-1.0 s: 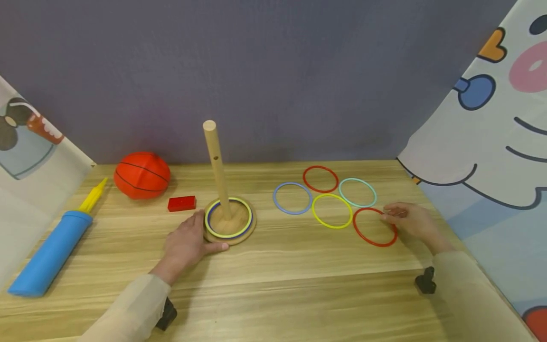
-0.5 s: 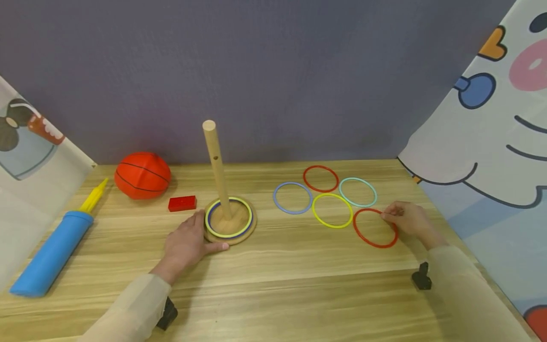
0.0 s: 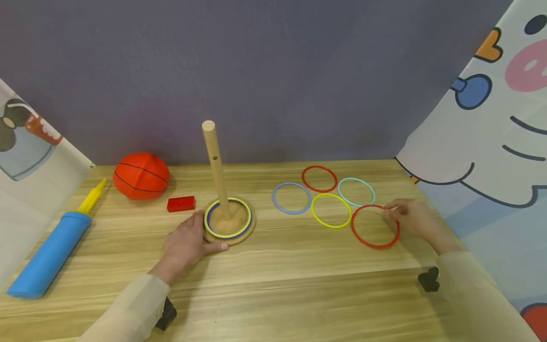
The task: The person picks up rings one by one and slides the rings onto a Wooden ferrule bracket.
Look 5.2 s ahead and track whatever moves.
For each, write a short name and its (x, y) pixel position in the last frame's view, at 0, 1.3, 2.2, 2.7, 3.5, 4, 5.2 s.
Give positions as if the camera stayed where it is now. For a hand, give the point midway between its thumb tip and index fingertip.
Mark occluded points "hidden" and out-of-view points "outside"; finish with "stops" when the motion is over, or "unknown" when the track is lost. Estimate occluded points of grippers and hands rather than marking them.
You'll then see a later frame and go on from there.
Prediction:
red plastic ring: (375, 227) (319, 175) (222, 140) (230, 152) (225, 204) (228, 215) (228, 217)
right hand: (390, 213) (329, 154) (232, 107) (243, 132) (235, 185) (235, 195) (237, 200)

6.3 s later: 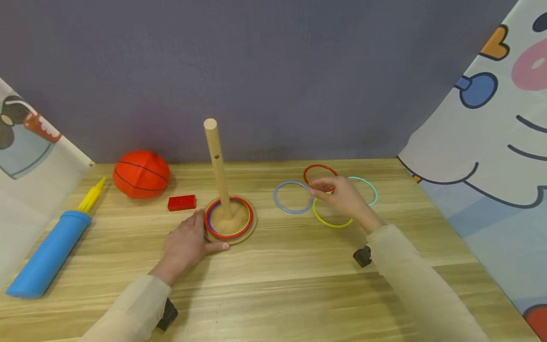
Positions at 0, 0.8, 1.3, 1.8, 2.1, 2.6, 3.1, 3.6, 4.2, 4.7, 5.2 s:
yellow plastic ring: (332, 210) (333, 210) (334, 211) (333, 216) (334, 220) (336, 217) (332, 211) (318, 196) (284, 172) (246, 146) (227, 145)
right hand: (312, 190) (353, 207) (353, 210) (351, 212) (350, 210) (349, 201) (345, 194) (330, 174) (297, 144) (261, 115) (243, 118)

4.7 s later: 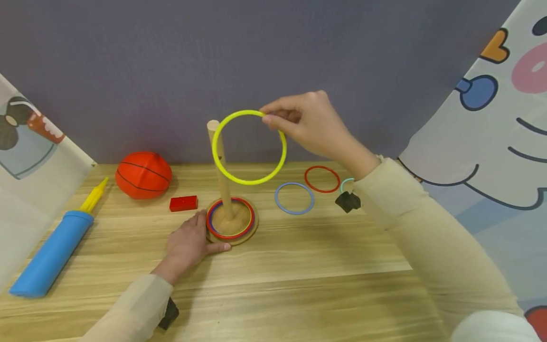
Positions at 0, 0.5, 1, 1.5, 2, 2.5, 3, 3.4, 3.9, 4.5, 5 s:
yellow plastic ring: (250, 147) (230, 146) (229, 176) (226, 205) (231, 218) stops
right hand: (264, 117) (245, 119) (242, 154) (239, 185) (243, 201) (244, 199) (244, 201) (249, 197) (281, 189) (310, 191) (312, 196)

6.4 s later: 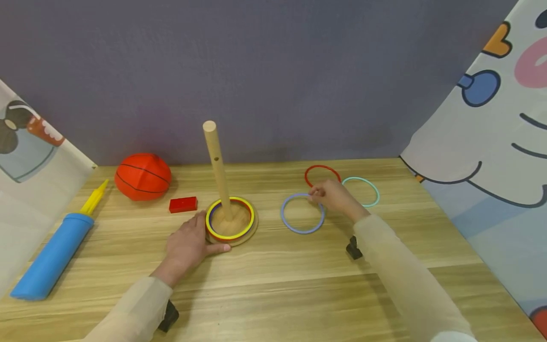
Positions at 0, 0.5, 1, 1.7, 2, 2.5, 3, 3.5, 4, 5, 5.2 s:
light blue plastic ring: (303, 214) (301, 211) (288, 192) (248, 164) (226, 149) (228, 151) (231, 189) (229, 214) stops
right hand: (312, 198) (310, 191) (299, 169) (262, 133) (243, 117) (245, 129) (244, 167) (241, 194) (242, 199) (243, 198) (251, 195)

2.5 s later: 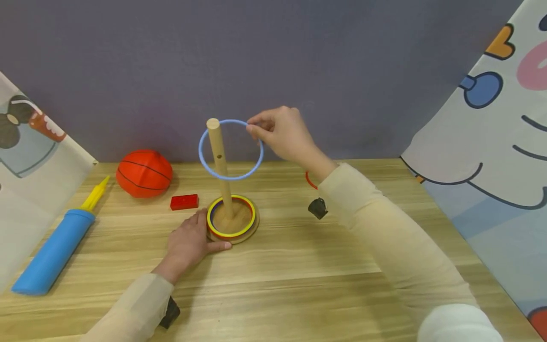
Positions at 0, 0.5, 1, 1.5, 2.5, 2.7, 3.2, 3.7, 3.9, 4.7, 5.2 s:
light blue plastic ring: (231, 149) (233, 187) (230, 212) stops
right hand: (248, 127) (246, 166) (243, 192) (243, 197) (244, 197) (252, 194) (290, 190) (338, 187) (354, 186) (384, 189) (381, 195)

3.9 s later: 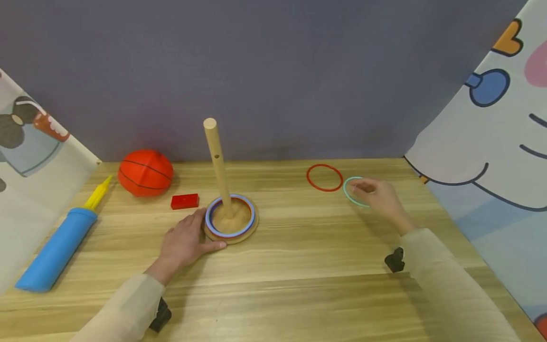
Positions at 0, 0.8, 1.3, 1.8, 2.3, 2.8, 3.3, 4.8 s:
mint green plastic ring: (362, 191) (363, 191) (362, 192) (366, 211) (361, 211) (348, 208) (328, 199) (221, 138)
right hand: (355, 186) (387, 189) (383, 195) (379, 199) (373, 196) (358, 190) (335, 179) (243, 111)

